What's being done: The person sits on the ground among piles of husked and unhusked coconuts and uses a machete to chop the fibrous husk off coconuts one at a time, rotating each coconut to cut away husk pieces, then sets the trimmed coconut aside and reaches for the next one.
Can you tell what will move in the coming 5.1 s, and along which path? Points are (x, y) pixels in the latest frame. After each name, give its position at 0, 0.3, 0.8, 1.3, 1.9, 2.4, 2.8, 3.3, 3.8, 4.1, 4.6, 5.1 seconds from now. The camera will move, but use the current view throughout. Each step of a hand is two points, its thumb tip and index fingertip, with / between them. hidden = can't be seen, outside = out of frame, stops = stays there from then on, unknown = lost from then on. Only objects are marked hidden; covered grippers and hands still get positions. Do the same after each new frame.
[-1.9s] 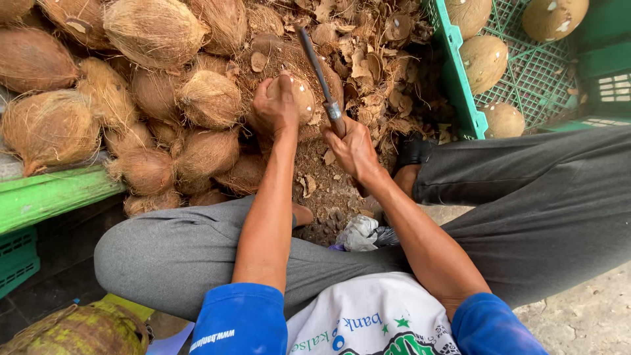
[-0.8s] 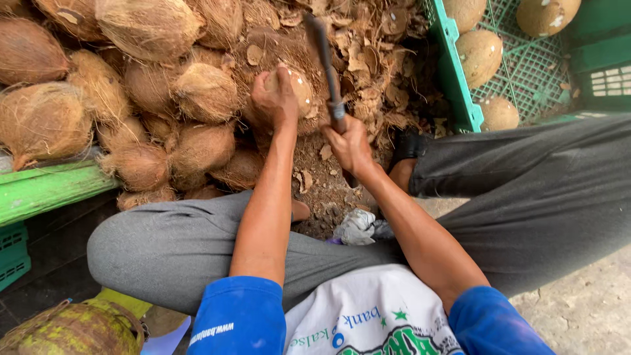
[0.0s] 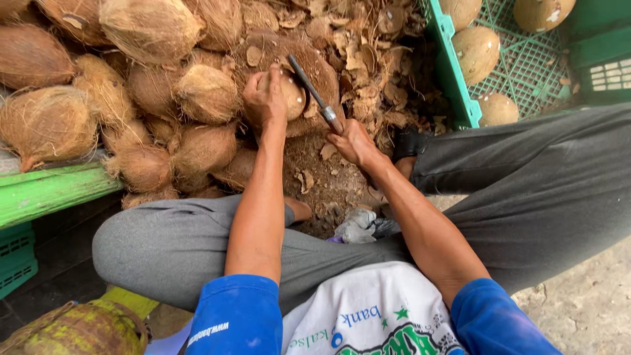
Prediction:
machete with wooden handle: (326, 111) (333, 107) (345, 94) (360, 71) (326, 104) (324, 105) (322, 98) (302, 105) (288, 91) (312, 93) (313, 116) (356, 76)
smooth peeled coconut: (282, 97) (281, 97) (275, 90) (276, 90) (279, 97) (280, 98) (283, 109) (342, 50) outside outside stops
left hand: (274, 68)/(275, 81) (272, 68)/(273, 79) (295, 81)/(254, 72) (292, 80)/(266, 65) (270, 71)/(270, 81) (270, 76)/(270, 87) (282, 106)/(273, 89) (337, 39)/(309, 23) outside (145, 53)/(139, 54) (222, 98)/(173, 100) (228, 81)/(170, 79)
right hand: (327, 133)/(340, 146) (337, 131)/(344, 138) (356, 110)/(355, 117) (348, 97)/(362, 108) (322, 129)/(324, 136) (322, 130)/(326, 138) (321, 124)/(328, 129) (307, 125)/(308, 129) (303, 128)/(306, 126) (313, 119)/(318, 119) (321, 139)/(337, 140) (349, 104)/(362, 114)

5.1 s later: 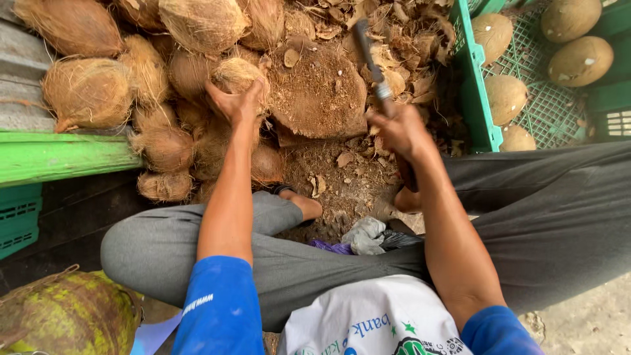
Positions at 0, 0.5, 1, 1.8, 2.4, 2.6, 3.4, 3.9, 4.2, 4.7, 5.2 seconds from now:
machete with wooden handle: (382, 91) (362, 95) (382, 75) (390, 61) (367, 91) (380, 97) (344, 122) (366, 108) (377, 85) (343, 101) (345, 115)
light brown fibrous coconut: (240, 83) (303, 98) (302, 87) (304, 90) (307, 95) (309, 95) (302, 100) (312, 102) (308, 101) (293, 103) (301, 102)
left hand: (258, 80)/(203, 71) (309, 104)/(275, 64) (283, 72)/(279, 85) (292, 78)/(284, 85) (289, 67)/(289, 82) (295, 71)/(292, 83) (295, 72)/(282, 83) (297, 68)/(281, 67) (298, 70)/(281, 62) (283, 79)/(282, 78) (301, 82)/(295, 75)
right hand: (371, 116)/(382, 127) (356, 123)/(367, 125) (361, 97)/(368, 109) (363, 99)/(368, 112) (356, 118)/(363, 131) (356, 111)/(360, 127) (341, 144)/(347, 152) (346, 124)/(351, 135) (354, 115)/(360, 130) (335, 126)/(347, 135) (343, 139)/(347, 146)

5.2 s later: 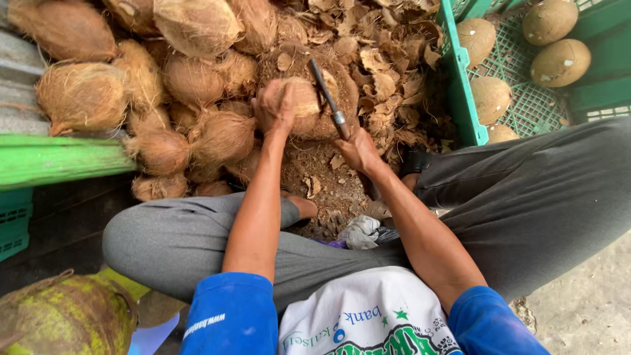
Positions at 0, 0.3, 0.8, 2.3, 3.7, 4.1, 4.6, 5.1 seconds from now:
machete with wooden handle: (338, 117) (339, 115) (365, 106) (334, 127) (339, 108) stops
light brown fibrous coconut: (295, 106) (293, 100) (306, 101) (291, 103) (283, 117) (284, 110) (279, 110) (292, 106)
tuft of coconut husk: hidden hidden hidden hidden (304, 148) (304, 145) (415, 113) hidden
left hand: (294, 86)/(289, 79) (303, 83)/(287, 77) (300, 76)/(286, 69) (270, 74)/(274, 76) (295, 111)/(262, 88) (303, 91)/(266, 85) (299, 103)/(262, 82) (308, 112)/(275, 82)
right hand: (337, 141)/(340, 148) (338, 140)/(341, 146) (348, 119)/(349, 130) (329, 151)/(333, 145) (303, 139)/(304, 133) (300, 144)/(310, 148) (413, 93)/(405, 99) unknown

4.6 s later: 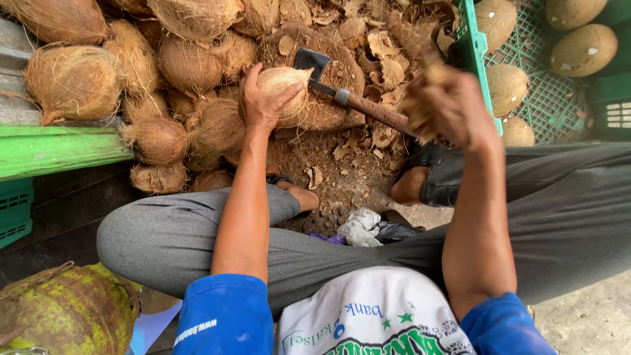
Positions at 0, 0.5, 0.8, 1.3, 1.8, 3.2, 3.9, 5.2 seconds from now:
machete with wooden handle: (342, 97) (342, 97) (344, 94) (392, 46) (378, 76) (350, 95) stops
light brown fibrous coconut: (280, 96) (294, 92) (289, 87) (305, 81) (299, 83) stops
left hand: (301, 89)/(263, 66) (311, 98)/(277, 66) (303, 86)/(272, 63) (301, 58)/(288, 53) (282, 56)/(284, 61) (290, 57)/(288, 63) (297, 68)/(288, 68) (286, 56)/(290, 65)

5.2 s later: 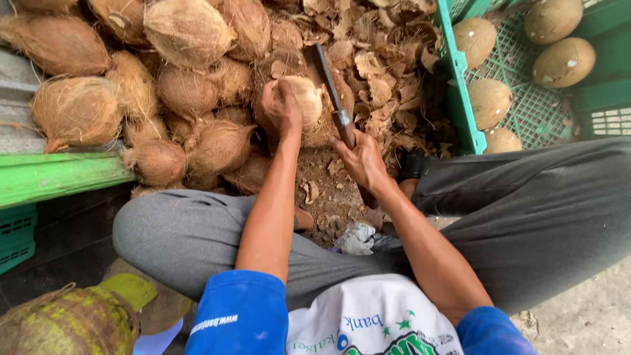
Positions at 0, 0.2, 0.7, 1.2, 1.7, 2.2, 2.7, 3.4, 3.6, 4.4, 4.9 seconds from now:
machete with wooden handle: (342, 117) (358, 108) (334, 120) (337, 123) (342, 122) (355, 109) (333, 122) (348, 113) (342, 120) stops
right hand: (335, 138)/(340, 148) (339, 129)/(344, 142) (330, 141)/(336, 148) (343, 139)/(342, 143) (344, 145)/(353, 152) (339, 132)/(345, 142) (335, 135)/(337, 145) (341, 131)/(345, 142) (335, 141)/(344, 150) (331, 138)/(335, 148) (337, 136)/(343, 148)

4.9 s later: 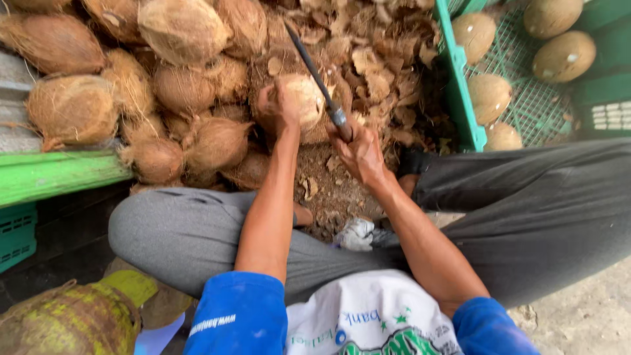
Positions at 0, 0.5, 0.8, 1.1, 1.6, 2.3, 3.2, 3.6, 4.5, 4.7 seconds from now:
machete with wooden handle: (337, 115) (343, 111) (341, 116) (347, 110) (329, 117) (346, 114) (345, 117) (357, 98) (335, 113) (337, 109)
left hand: (276, 77)/(281, 90) (278, 78)/(280, 89) (286, 82)/(281, 84) (282, 80)/(283, 85) (284, 80)/(280, 87) (270, 76)/(275, 80) (276, 79)/(271, 85) (271, 71)/(271, 78) (273, 68)/(281, 89) (277, 69)/(285, 88)
right hand: (336, 130)/(342, 142) (339, 128)/(343, 139) (337, 138)/(341, 141) (341, 131)/(345, 143) (332, 134)/(338, 140) (348, 133)/(356, 144) (345, 140)/(350, 148) (345, 121)/(353, 135) (330, 129)/(337, 140) (331, 127)/(338, 140)

